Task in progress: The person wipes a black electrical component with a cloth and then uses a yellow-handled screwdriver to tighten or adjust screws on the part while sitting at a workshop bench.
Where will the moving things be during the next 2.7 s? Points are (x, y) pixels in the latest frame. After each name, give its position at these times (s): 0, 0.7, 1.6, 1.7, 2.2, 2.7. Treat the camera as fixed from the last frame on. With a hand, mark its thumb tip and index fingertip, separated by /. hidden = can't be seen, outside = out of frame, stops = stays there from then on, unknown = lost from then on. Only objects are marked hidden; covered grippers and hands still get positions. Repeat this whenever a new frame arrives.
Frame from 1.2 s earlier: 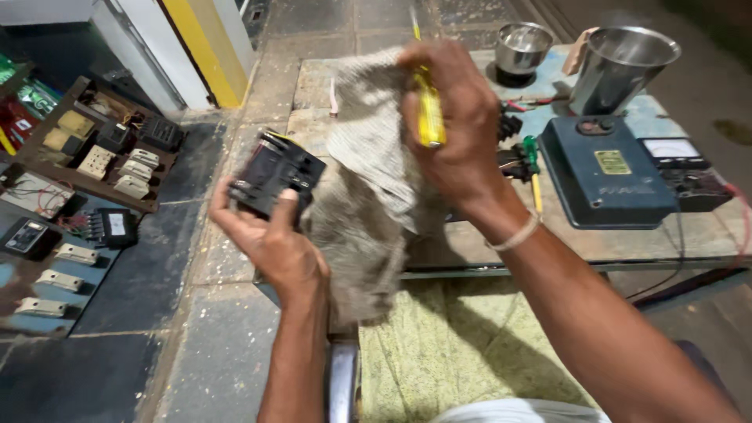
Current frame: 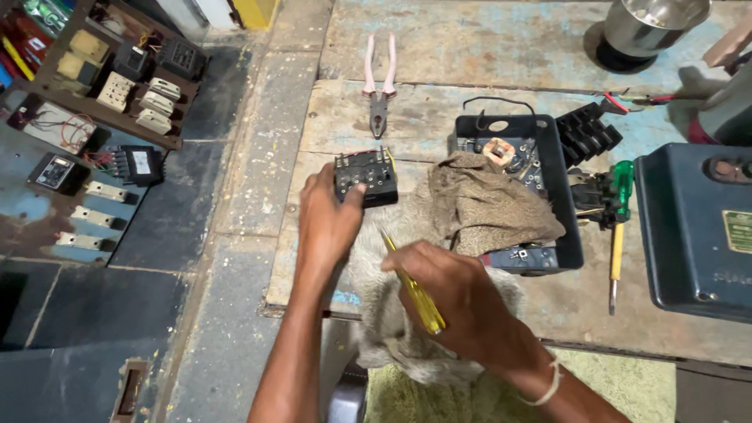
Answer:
black electrical component with yellow wire: (365, 177) (389, 164) stops
grey-brown patterned cloth: (452, 235) (458, 259) (627, 272) (677, 263) outside outside
yellow-handled screwdriver: (417, 296) (649, 304) hidden hidden hidden (679, 260)
left hand: (358, 185)/(328, 159) (382, 207)/(391, 189) (633, 218)/(644, 178) (691, 230)/(701, 185) (685, 177)/(698, 155) (649, 198)/(676, 166)
right hand: (405, 287)/(392, 265) (612, 280)/(589, 253) (714, 267)/(699, 240) (749, 269)/(743, 228) outside outside

